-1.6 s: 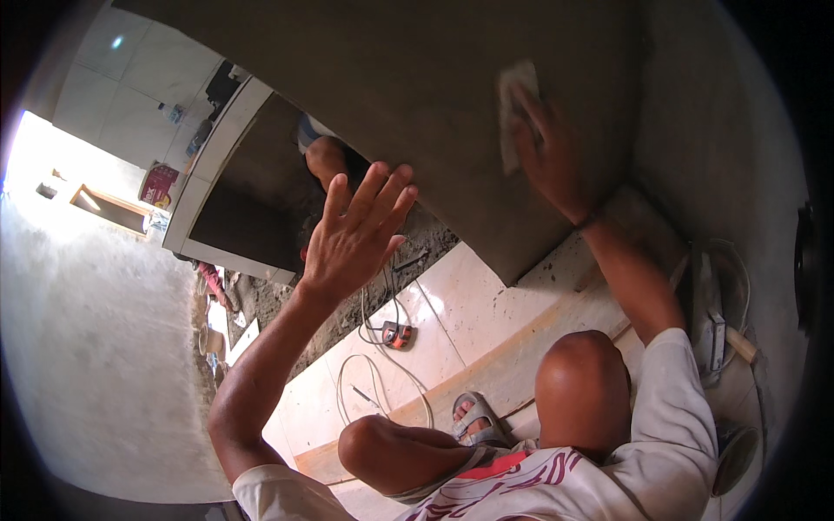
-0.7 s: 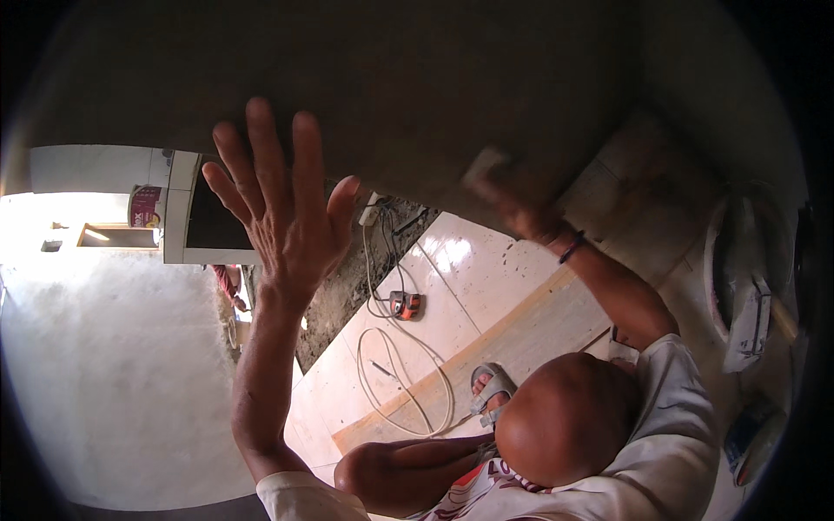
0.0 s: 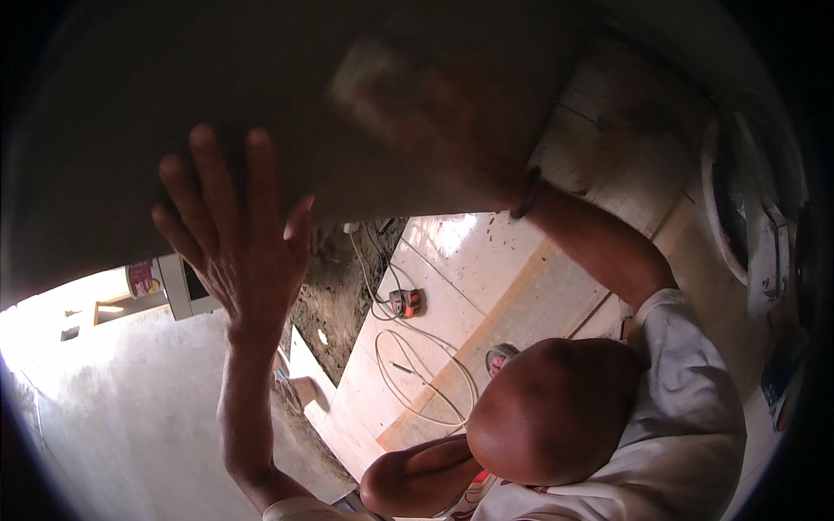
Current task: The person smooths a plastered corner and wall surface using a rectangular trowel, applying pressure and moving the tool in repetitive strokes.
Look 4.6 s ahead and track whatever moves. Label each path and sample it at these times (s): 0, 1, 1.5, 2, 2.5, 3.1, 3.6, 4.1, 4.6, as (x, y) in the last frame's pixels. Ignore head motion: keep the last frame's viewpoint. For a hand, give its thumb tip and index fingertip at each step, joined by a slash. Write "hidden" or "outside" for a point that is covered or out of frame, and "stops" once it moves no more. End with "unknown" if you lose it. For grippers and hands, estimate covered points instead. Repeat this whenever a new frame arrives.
small rectangular plastering float: (378, 96) (371, 34) outside outside (324, 14) outside (217, 52) (171, 88) outside
left hand: (318, 188)/(260, 125) (333, 158)/(280, 87) (343, 146)/(305, 56) (352, 124)/(306, 30) (274, 129)/(200, 65) (167, 93)/(91, 54) (176, 151)/(96, 117) (158, 184)/(67, 182) unknown
right hand: (421, 127)/(392, 100) (407, 82)/(368, 48) (418, 35)/outside outside (365, 33)/(306, 7) outside (275, 54)/(190, 45) (204, 94)/(140, 99) outside

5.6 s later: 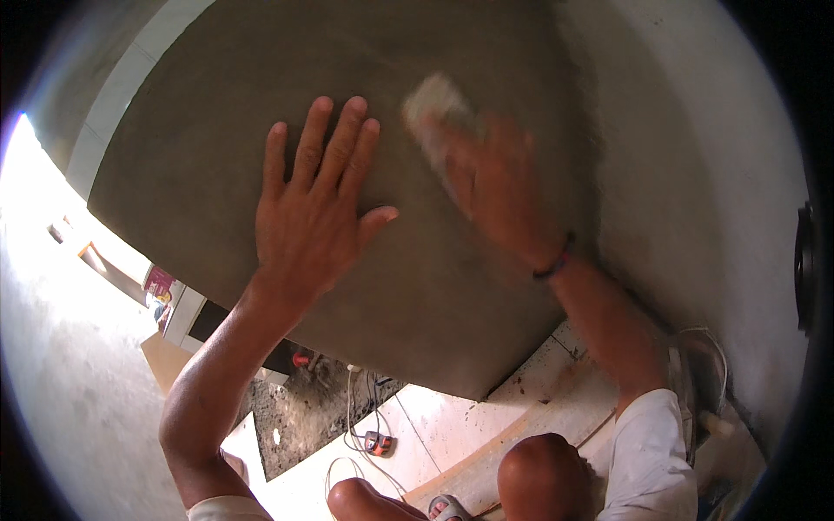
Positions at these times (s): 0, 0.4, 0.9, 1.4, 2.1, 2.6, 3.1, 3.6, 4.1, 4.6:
small rectangular plastering float: (443, 128) (454, 143) (404, 122) (437, 73) (519, 108) (526, 172) (544, 219) (550, 252) (546, 262) (556, 205)
left hand: (402, 207)/(373, 121) (388, 216)/(350, 129) (372, 226)/(328, 141) (361, 231)/(313, 149) (373, 189)/(354, 112) (447, 199)/(454, 128) (471, 257)/(492, 198) (470, 308)/(490, 258) (493, 278)/(512, 222) (447, 291)/(463, 230)
right hand: (467, 166)/(451, 129) (474, 154)/(456, 124) (427, 151)/(406, 117) (439, 87)/(430, 51) (518, 119)/(522, 92) (531, 195)/(537, 171) (544, 237)/(552, 217) (545, 262)/(549, 250) (541, 270)/(550, 251) (547, 218)/(557, 192)

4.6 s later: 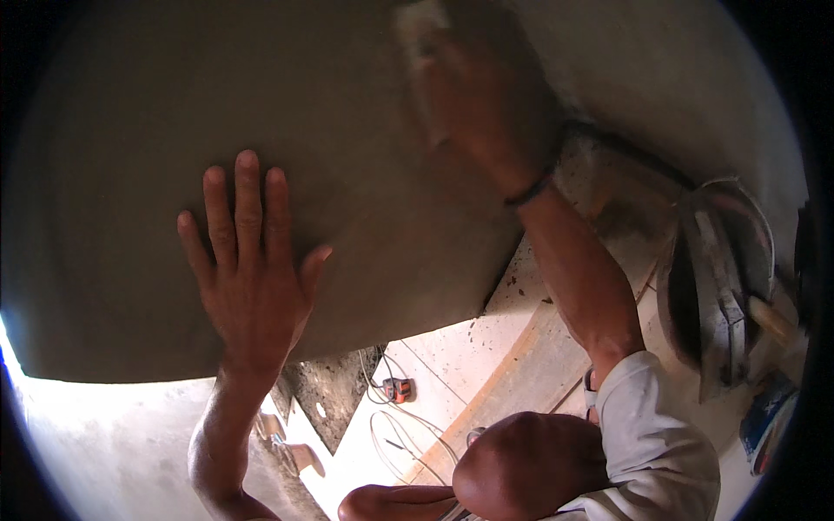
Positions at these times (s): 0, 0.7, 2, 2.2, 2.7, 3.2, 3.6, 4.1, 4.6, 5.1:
small rectangular plastering float: (427, 65) (527, 230) hidden hidden hidden (744, 366) (694, 295) (692, 297) (721, 311) (561, 253)
left hand: (317, 247)/(276, 171) (369, 200)/(359, 125) (391, 194)/(375, 129) (393, 198)/(371, 134) (408, 179)/(380, 115) (377, 188)/(352, 123) (375, 195)/(357, 128) (377, 194)/(361, 126) (393, 202)/(365, 135) (408, 278)/(383, 217)
right hand: (422, 87)/(419, 48) (537, 213)/(540, 189) unknown

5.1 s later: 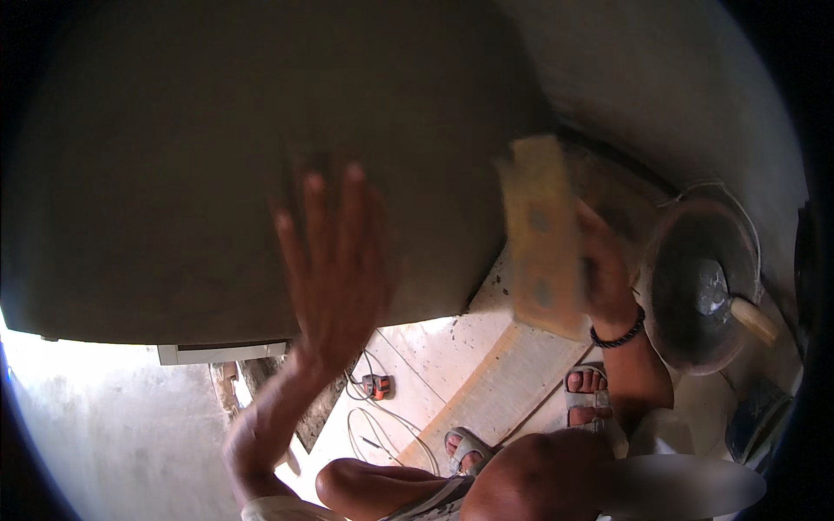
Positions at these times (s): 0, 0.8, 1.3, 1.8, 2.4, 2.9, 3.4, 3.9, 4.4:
small rectangular plastering float: (545, 237) (415, 88) (400, 166) (412, 93) (395, 79) (426, 21) (414, 179) (433, 122) (405, 262)
left hand: (394, 260)/(375, 195) (404, 424)/(393, 383) unknown
right hand: (581, 229)/(536, 197) (432, 101)/(429, 45) (425, 186)/(398, 144) (420, 111)/(409, 58) (422, 109)/(399, 59) (429, 28)/outside (431, 201)/(410, 161) (440, 137)/(440, 93) (422, 274)/(401, 243)

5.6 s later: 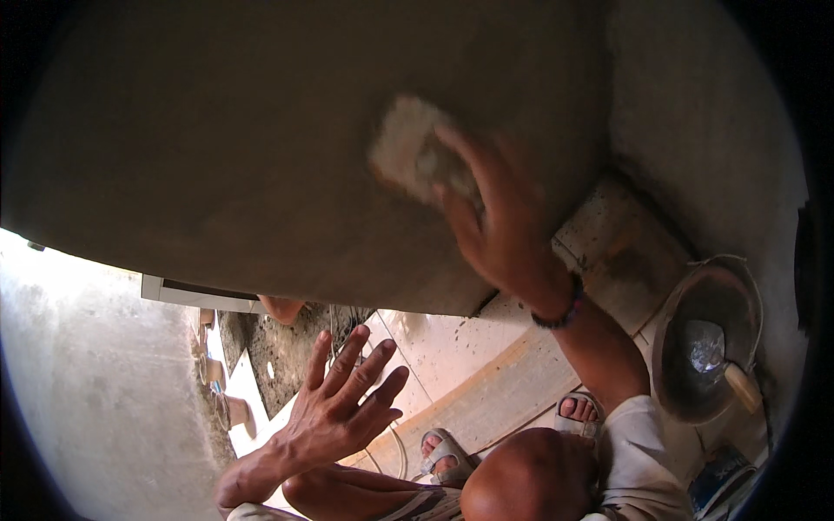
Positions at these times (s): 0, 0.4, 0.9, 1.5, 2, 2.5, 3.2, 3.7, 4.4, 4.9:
small rectangular plastering float: (424, 156) (446, 175) (475, 258) (480, 207) (519, 114) (465, 140) (512, 99) (509, 115) (489, 70) (462, 121)
left hand: (392, 415)/(405, 375) (404, 429)/(418, 385) (409, 432)/(420, 390) (406, 427)/(413, 387) (397, 435)/(400, 397) (397, 428)/(404, 388) (410, 310)/(431, 228) (440, 159)/(460, 75) (446, 155)/(462, 73) (393, 259)/(410, 185)
right hand: (447, 189)/(443, 130) (464, 205)/(467, 151) (479, 273)/(474, 224) (489, 222)/(494, 180) (517, 129)/(515, 90) (471, 165)/(454, 128) (506, 107)/(506, 75) (520, 121)/(519, 91) (489, 96)/(489, 58) (457, 152)/(456, 113)

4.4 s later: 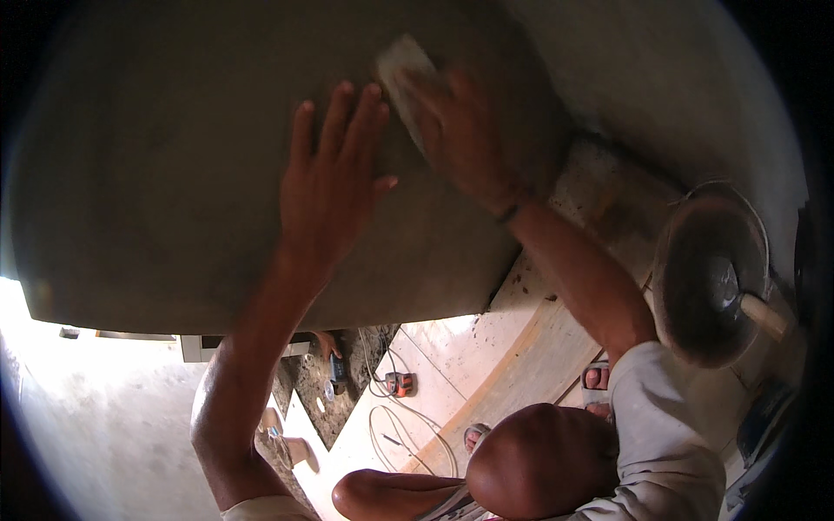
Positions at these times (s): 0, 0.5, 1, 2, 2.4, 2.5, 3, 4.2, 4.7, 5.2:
small rectangular plastering float: (412, 91) (399, 147) (431, 188) (357, 111) (495, 195) (471, 228) (496, 202) (537, 135) (541, 115) (518, 64)
left hand: (393, 181)/(381, 109) (381, 279)/(373, 215) (390, 317)/(381, 265) (390, 247)/(367, 173) (417, 166)/(411, 95) (413, 167)/(410, 102) (444, 238)/(456, 185) (284, 385)/(272, 363) (256, 355)/(251, 322) (289, 344)/(263, 324)
right hand: (420, 114)/(407, 81) (405, 175)/(391, 143) (441, 201)/(426, 178) (376, 143)/(362, 110) (495, 191)/(498, 165) (467, 232)/(467, 204) (498, 195)/(509, 170) (530, 137)/(536, 116) (539, 118)/(541, 94) (520, 82)/(517, 52)

